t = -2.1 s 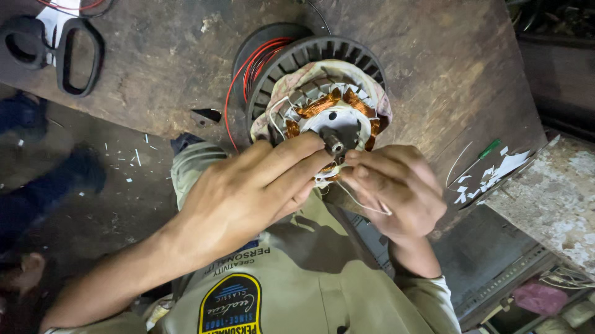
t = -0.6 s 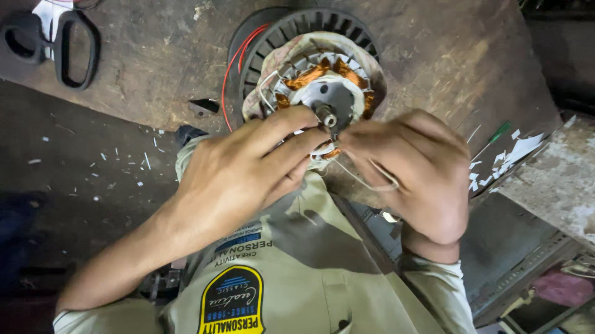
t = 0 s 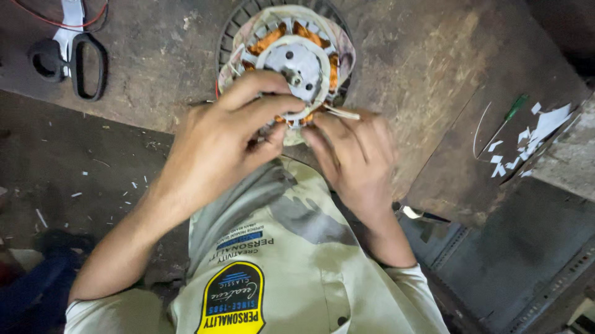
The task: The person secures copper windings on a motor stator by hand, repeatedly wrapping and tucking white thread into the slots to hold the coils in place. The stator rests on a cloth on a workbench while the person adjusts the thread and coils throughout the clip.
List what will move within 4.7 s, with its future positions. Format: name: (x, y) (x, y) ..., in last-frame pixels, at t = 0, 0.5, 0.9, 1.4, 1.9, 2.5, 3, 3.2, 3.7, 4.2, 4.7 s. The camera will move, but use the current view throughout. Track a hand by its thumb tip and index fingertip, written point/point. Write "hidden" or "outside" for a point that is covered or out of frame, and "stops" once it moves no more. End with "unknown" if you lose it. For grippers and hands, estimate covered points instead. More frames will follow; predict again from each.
white binding thread: (340, 112) (320, 153) (306, 139) (309, 144) (316, 98) (313, 123) (296, 121) (292, 121) (320, 130) (399, 160) (428, 173)
motor stator with copper windings: (292, 71) (291, 70) (289, 68) (282, 69) (287, 65) (290, 53) (293, 58) (293, 64) (288, 56) (293, 64) (291, 58)
left hand: (285, 131)/(296, 104) (283, 125)/(287, 105) (280, 126)/(289, 110) (277, 127)/(287, 109) (277, 128)/(286, 105) (283, 120)/(287, 99) (278, 120)/(283, 112) (273, 123)/(279, 117) (286, 119)/(285, 98) (284, 123)/(288, 101) (280, 121)/(288, 96)
right hand: (308, 137)/(321, 120) (377, 247)/(381, 240) (305, 171)/(292, 171) (386, 152)/(354, 162) (303, 124)/(307, 93) (333, 120)/(326, 118) (297, 122)/(310, 141) (295, 124)/(317, 148) (359, 141)/(345, 142) (511, 222)/(511, 218) (570, 235)/(565, 235)

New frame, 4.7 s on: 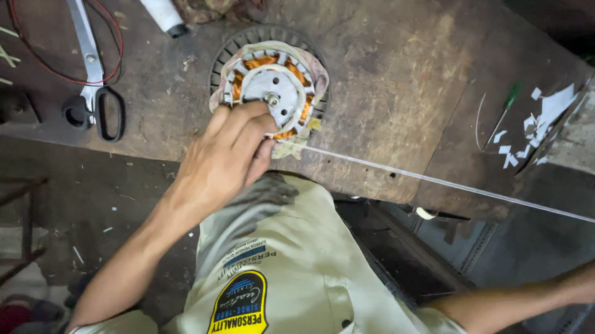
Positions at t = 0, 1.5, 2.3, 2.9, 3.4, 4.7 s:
white binding thread: (437, 181) (337, 111) (312, 174) (306, 160) (308, 149) (319, 125)
motor stator with copper windings: (271, 95) (281, 87) (279, 93) (278, 96) (282, 104) (286, 80)
left hand: (269, 146)/(271, 126) (278, 143)/(266, 138) (274, 143)/(283, 132) (275, 152)/(287, 141) (276, 152)/(285, 146) (291, 136)/(288, 112)
right hand: outside/(593, 231) (331, 105)/(329, 80) (373, 217)/(377, 214) (299, 176)/(289, 182) (358, 163)/(341, 182) (364, 119)/(345, 122)

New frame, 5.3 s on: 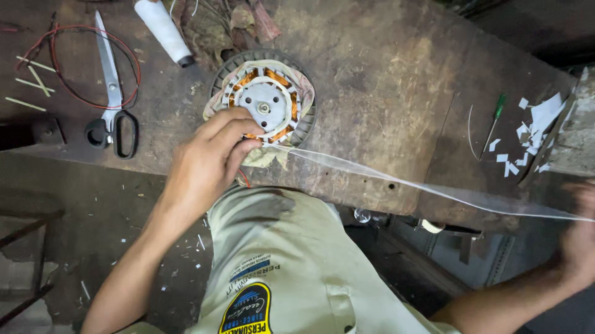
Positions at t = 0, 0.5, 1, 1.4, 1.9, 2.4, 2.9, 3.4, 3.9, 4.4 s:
white binding thread: (428, 187) (387, 195) (400, 234) (335, 177) (292, 139) (289, 154) (312, 177) (313, 155) (286, 190) (285, 194)
motor stator with copper windings: (263, 105) (256, 124) (259, 135) (278, 139) (266, 134) (262, 132) (262, 131) (263, 132) (265, 138) (265, 140)
left hand: (257, 145)/(254, 130) (254, 157)/(251, 140) (285, 149)/(286, 134) (267, 182)/(266, 164) (257, 177)/(257, 157) (256, 174)/(257, 158) (257, 171)/(257, 163) (263, 173)/(256, 167) (263, 177)/(259, 169) (261, 179)/(255, 172)
right hand: (567, 198)/(559, 194) (591, 219)/(582, 205) (484, 219)/(487, 215) (323, 161)/(326, 147) (295, 149)/(288, 131) (296, 160)/(291, 147) (294, 169)/(287, 155) (324, 159)/(324, 138) (295, 203)/(301, 199) (322, 213)/(310, 226)

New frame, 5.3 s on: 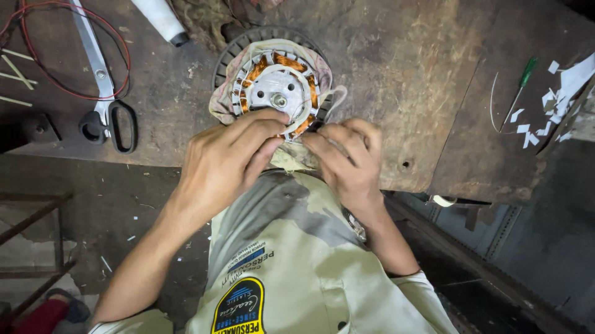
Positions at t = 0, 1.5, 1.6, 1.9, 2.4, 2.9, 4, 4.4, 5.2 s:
white binding thread: (311, 133) (310, 142) (318, 137) (311, 129) (324, 145) (314, 142) (317, 133) (334, 150) (305, 133)
motor stator with copper windings: (277, 96) (274, 95) (273, 95) (278, 95) (281, 93) (284, 92) (297, 95) stops
left hand: (277, 142)/(276, 129) (274, 140)/(278, 124) (274, 140)/(277, 123) (277, 141)/(279, 128) (281, 145)/(284, 126) (268, 156)/(296, 142) (290, 142)/(290, 130) (288, 147)/(290, 134) (288, 147)/(288, 132)
right hand: (317, 156)/(312, 143) (345, 136)/(329, 143) (337, 132)/(327, 128) (297, 136)/(294, 118) (342, 130)/(327, 129) (301, 151)/(306, 144) (310, 140)/(317, 131) (356, 136)/(361, 140) (316, 153)/(325, 140)

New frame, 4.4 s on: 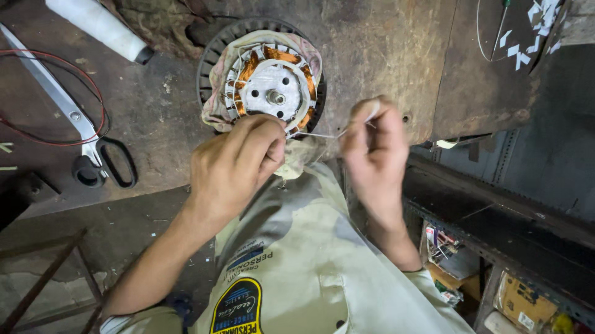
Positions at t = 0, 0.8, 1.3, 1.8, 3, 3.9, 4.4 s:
white binding thread: (325, 135) (291, 125) (284, 128) (305, 118) (310, 144) (316, 122) (308, 120)
left hand: (277, 143)/(275, 130) (278, 143)/(273, 128) (277, 132)/(260, 125) (272, 149)/(296, 124) (270, 152)/(294, 128) (277, 133)/(277, 114) (268, 136)/(278, 114)
right hand: (346, 115)/(352, 118) (307, 143)/(313, 128) (297, 124)/(304, 115) (312, 118)/(313, 115) (360, 178)/(332, 179) (304, 130)/(313, 134) (302, 126)/(327, 132)

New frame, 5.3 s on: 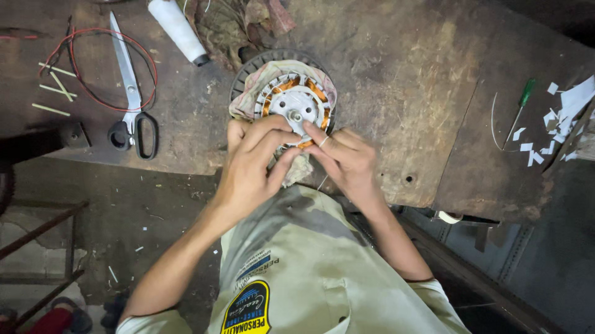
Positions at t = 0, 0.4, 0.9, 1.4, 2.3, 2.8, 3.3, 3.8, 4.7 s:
white binding thread: (323, 142) (356, 158) (386, 173) (430, 151) (349, 122) (337, 122) (338, 132) (342, 137) (331, 145)
motor stator with copper windings: (295, 111) (287, 104) (301, 102) (295, 102) (295, 102) (293, 96) stops
left hand: (298, 152)/(297, 136) (289, 146)/(288, 130) (298, 143)/(300, 125) (296, 144)/(296, 124) (296, 145)/(284, 120) (292, 143)/(293, 116) (290, 139)/(291, 120) (292, 142)/(290, 121) (294, 137)/(288, 111)
right hand: (305, 149)/(309, 120) (407, 183)/(401, 182) (501, 213)/(506, 212) outside (335, 104)/(338, 100) (331, 116)/(330, 108) (319, 118)/(325, 109) (328, 127)/(336, 125) (323, 136)/(328, 131)

